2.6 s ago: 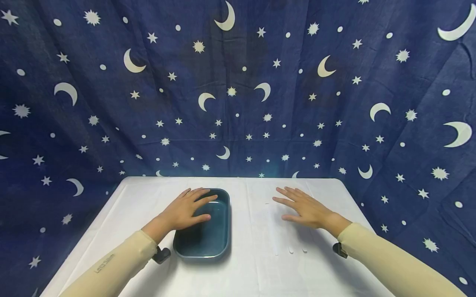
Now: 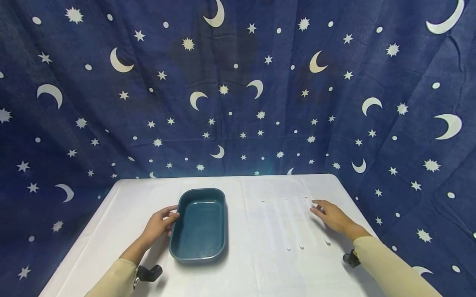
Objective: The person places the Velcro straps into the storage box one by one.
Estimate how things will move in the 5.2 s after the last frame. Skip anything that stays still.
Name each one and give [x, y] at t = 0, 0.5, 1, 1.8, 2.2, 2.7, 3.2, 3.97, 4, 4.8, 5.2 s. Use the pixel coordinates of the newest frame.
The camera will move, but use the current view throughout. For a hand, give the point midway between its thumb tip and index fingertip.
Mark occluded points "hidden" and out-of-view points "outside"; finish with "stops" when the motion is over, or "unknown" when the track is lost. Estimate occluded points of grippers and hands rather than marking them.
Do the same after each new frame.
right hand: [314, 207] [316, 213] [317, 214] [318, 216] [318, 218] stops

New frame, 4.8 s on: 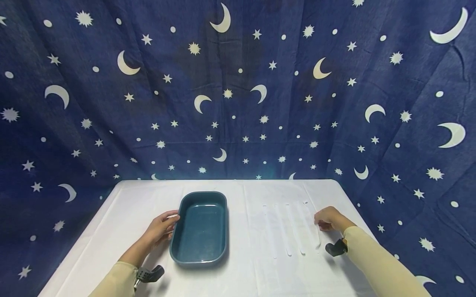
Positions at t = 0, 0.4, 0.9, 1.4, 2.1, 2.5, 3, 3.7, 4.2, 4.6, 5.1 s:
white Velcro strap: [315, 224] [316, 224] [314, 221] [308, 222] [300, 222] [296, 221] [287, 218] [278, 215] [272, 209] [267, 211] [261, 210]
right hand: [321, 224] [322, 224] [321, 225] [312, 224] [303, 223] [297, 224] [289, 220] [279, 216] [273, 213] [269, 212] [261, 210]

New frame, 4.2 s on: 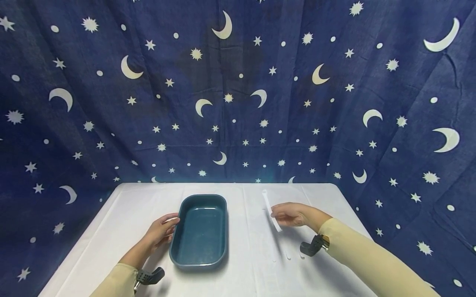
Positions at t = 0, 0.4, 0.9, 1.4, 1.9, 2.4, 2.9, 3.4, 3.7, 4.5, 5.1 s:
white Velcro strap: [271, 212] [267, 213] [261, 212] [252, 211] [243, 212] [229, 212] [218, 213] [211, 216] [208, 217] [203, 221] [199, 226]
right hand: [273, 215] [269, 214] [261, 212] [255, 214] [244, 213] [228, 213] [218, 214] [211, 219] [208, 220] [204, 224] [199, 229]

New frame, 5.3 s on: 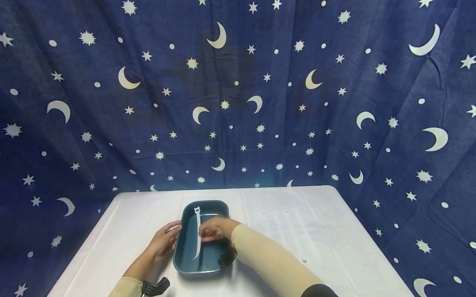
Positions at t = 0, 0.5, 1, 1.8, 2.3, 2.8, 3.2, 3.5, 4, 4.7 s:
white Velcro strap: [199, 232] [196, 236] [195, 238] [194, 243] stops
right hand: [200, 236] [197, 239] [196, 240] [195, 245] [196, 241] [205, 227] [221, 219] [238, 213] [270, 213] [296, 217]

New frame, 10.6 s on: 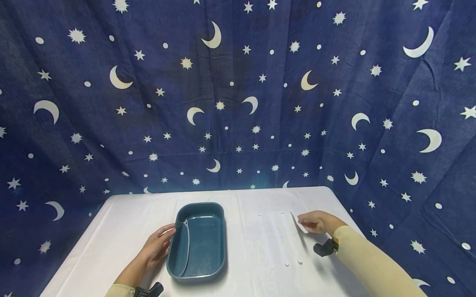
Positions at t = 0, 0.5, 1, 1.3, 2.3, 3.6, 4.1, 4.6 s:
white Velcro strap: [298, 220] [296, 221] [293, 223] [289, 224] [276, 224] [250, 226] [243, 226] [235, 227]
right hand: [301, 225] [299, 223] [295, 224] [291, 224] [276, 222] [250, 222] [242, 223] [234, 223]

